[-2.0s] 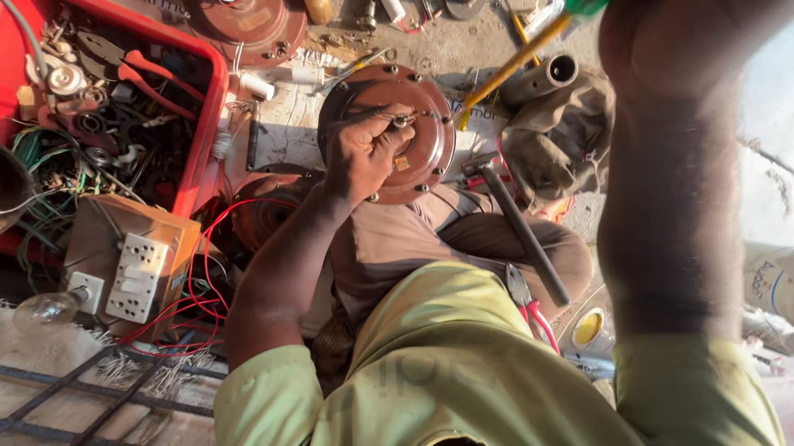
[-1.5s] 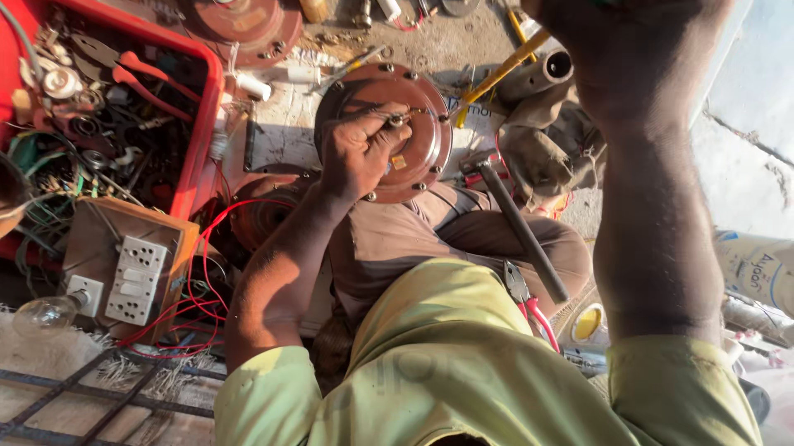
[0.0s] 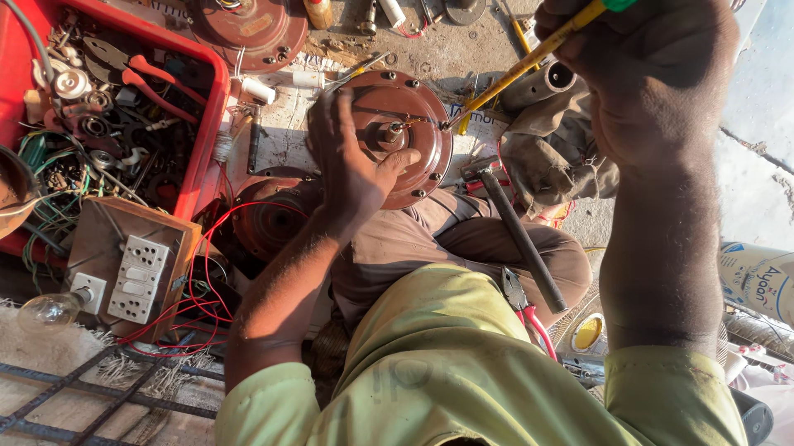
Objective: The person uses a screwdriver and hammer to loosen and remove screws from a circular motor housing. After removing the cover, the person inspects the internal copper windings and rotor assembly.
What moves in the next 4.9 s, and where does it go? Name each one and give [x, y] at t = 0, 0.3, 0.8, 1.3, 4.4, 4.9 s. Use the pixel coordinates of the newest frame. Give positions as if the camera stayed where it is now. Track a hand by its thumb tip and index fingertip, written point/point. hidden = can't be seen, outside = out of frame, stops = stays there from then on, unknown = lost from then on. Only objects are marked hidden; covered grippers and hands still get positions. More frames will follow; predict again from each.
yellow screwdriver with green handle: [546, 47] [569, 37] [667, 41] [502, 13] hidden [447, 20]
brown motor housing with copper stator: [387, 139] [384, 135] [383, 142] [368, 145] [363, 144] [383, 155]
left hand: [417, 154]/[345, 88] [411, 116]/[325, 78] [394, 156]/[400, 68] [387, 139]/[386, 116] [408, 167]/[377, 123] [437, 66]/[440, 41]
right hand: [557, 46]/[588, 8] [606, 39]/outside outside outside unknown

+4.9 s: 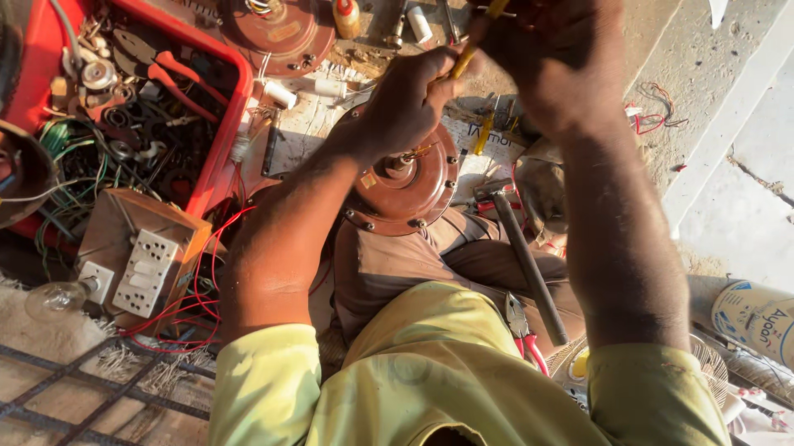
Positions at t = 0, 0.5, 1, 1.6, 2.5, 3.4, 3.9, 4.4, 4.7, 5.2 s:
yellow screwdriver with green handle: [474, 47] outside outside [574, 81] [529, 174] stops
left hand: [459, 87]/[464, 64] [436, 123]/[435, 103] [429, 112]/[428, 100] [399, 66]/[393, 72] [331, 158]/[328, 144] [338, 162]/[337, 147] [340, 162]/[330, 144] [340, 166]/[331, 143] [335, 159]/[329, 158] [339, 160]/[327, 150]
right hand: [479, 26]/[491, 9] [481, 21]/outside [473, 21]/outside [573, 94]/[585, 60] [411, 221]/[416, 210] [421, 229]/[418, 217] [428, 220]/[427, 210] stops

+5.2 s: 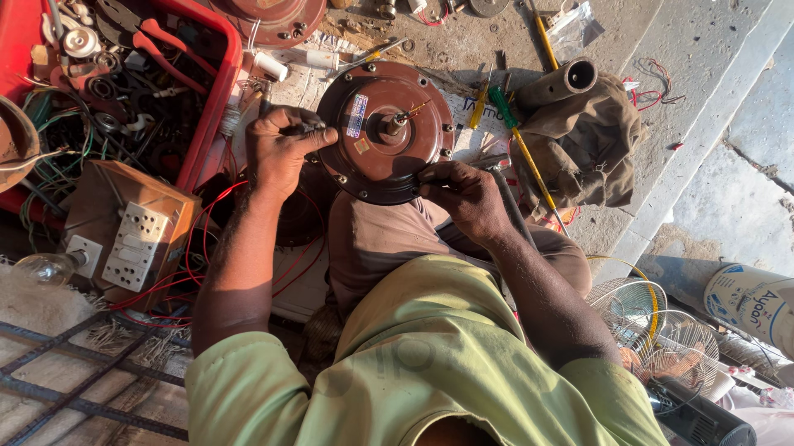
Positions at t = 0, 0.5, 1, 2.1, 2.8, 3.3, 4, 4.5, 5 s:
brown motor housing with copper stator: [385, 130] [382, 115] [382, 115] [381, 133] [418, 121] [441, 130] [447, 103] [451, 84] [436, 85]
brown round motor cover: hidden hidden hidden hidden [445, 122] [451, 144] [452, 116] [450, 103] [437, 103]
black flared tube stand: hidden hidden hidden [435, 192] [756, 168] [683, 201] stops
left hand: [328, 130]/[315, 118] [323, 198]/[337, 193] [300, 103]/[299, 99] [383, 100]/[345, 80] [411, 109]/[414, 106] [438, 107]/[429, 107] [422, 79]/[413, 97] [421, 86]/[405, 92] [400, 91]/[394, 88]
right hand: [425, 191]/[423, 178] [376, 223]/[364, 201] [465, 158]/[463, 151] [430, 176]/[424, 149] [783, 235]/[779, 222] [670, 223]/[667, 217] [471, 101]/[493, 79] [512, 97]/[471, 93] [503, 90]/[457, 93]

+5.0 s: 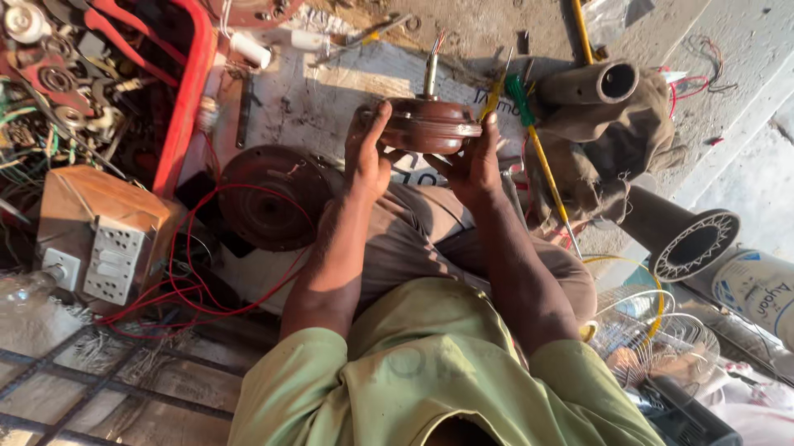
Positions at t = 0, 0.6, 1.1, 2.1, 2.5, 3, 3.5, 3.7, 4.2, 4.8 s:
brown motor housing with copper stator: [424, 115] [431, 89] [434, 66] [439, 62] [447, 80] [418, 103] [404, 112] [437, 113] [438, 131] [449, 126]
brown round motor cover: [424, 140] [428, 145] [424, 166] [684, 200] [703, 84] [655, 58] stops
purple rotor ring: hidden [431, 89] [435, 70] [440, 63] [448, 85] [419, 104] [406, 114] [438, 114] [440, 135] [452, 131]
left hand: [382, 115]/[377, 105] [390, 115]/[383, 112] [396, 170]/[376, 133] outside [442, 40]/[414, 62] [376, 76]/[387, 90] [357, 89]/[379, 81] [366, 107]/[383, 94] [386, 110]/[422, 112] [385, 110]/[409, 101]
right hand: [502, 120]/[450, 111] [498, 115]/[466, 111] [479, 168]/[474, 148] [691, 242]/[681, 229] [721, 117]/[704, 118] [672, 66]/[649, 75] [591, 147]/[592, 135] [476, 171]/[507, 90] [423, 173]/[438, 95] [486, 161]/[491, 215]

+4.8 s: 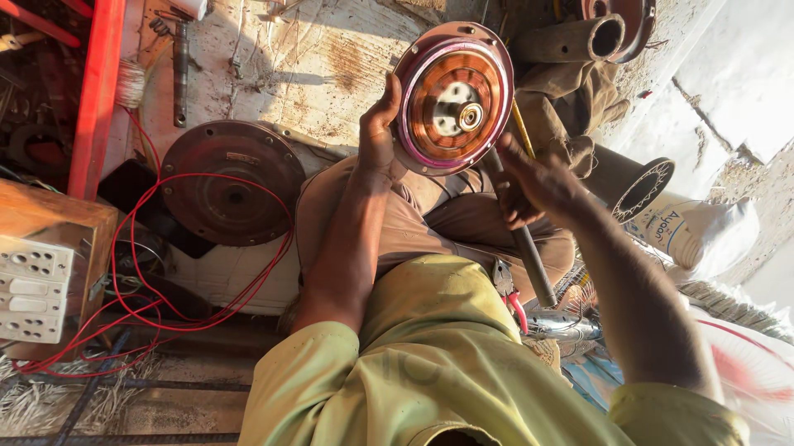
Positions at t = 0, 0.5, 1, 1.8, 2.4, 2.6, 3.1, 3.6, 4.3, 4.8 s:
purple rotor ring: [455, 104] [454, 106] [451, 100] [456, 101] [459, 98] [458, 101] [482, 113] [599, 306] [550, 280] [561, 287]
left hand: [388, 83]/[409, 71] [388, 87]/[402, 73] [392, 79]/[425, 77] [407, 79]/[437, 77] [410, 78]/[436, 77] [411, 78]/[437, 80] [409, 75]/[431, 76] [397, 68]/[423, 57] [402, 71]/[432, 63] [405, 73]/[430, 65]
right hand: [509, 142]/[503, 194] [501, 172]/[508, 187] [408, 154]/[480, 33] [412, 153]/[470, 38] [410, 144]/[485, 38] [411, 144]/[489, 38] [455, 150]/[543, 50] [669, 327]/[596, 258] [558, 294]/[560, 259] [579, 285]/[569, 258]

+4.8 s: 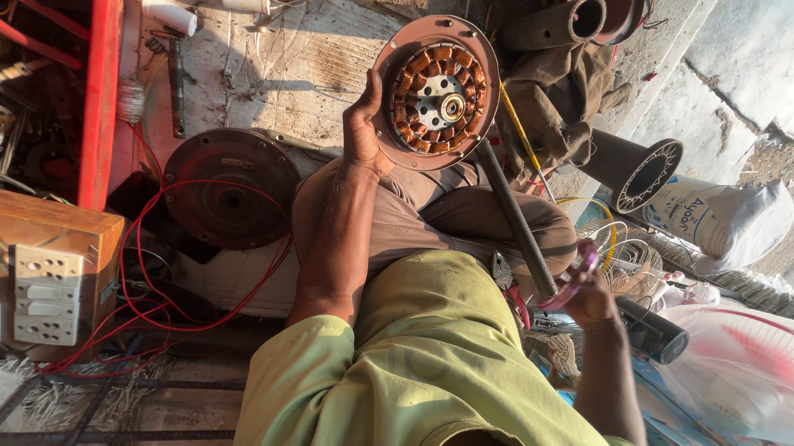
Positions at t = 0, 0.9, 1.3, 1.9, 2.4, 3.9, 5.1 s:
brown motor housing with copper stator: [435, 93] [432, 98] [430, 94] [428, 93] [430, 94] [443, 129] [409, 185]
purple rotor ring: [571, 276] [457, 99] [443, 99] [435, 98] [436, 100] [443, 133] [408, 175]
left hand: [371, 75]/[399, 65] [376, 80]/[411, 73] [375, 78]/[410, 75] [374, 80]/[408, 74] [376, 82]/[410, 78] [390, 110]/[392, 88] [399, 185]/[377, 149]
right hand: [586, 271]/[575, 245] [416, 134]/[472, 26] [397, 133]/[480, 30] [387, 127]/[485, 34] [391, 126]/[475, 36] [501, 126]/[495, 107] [447, 176]/[456, 135]

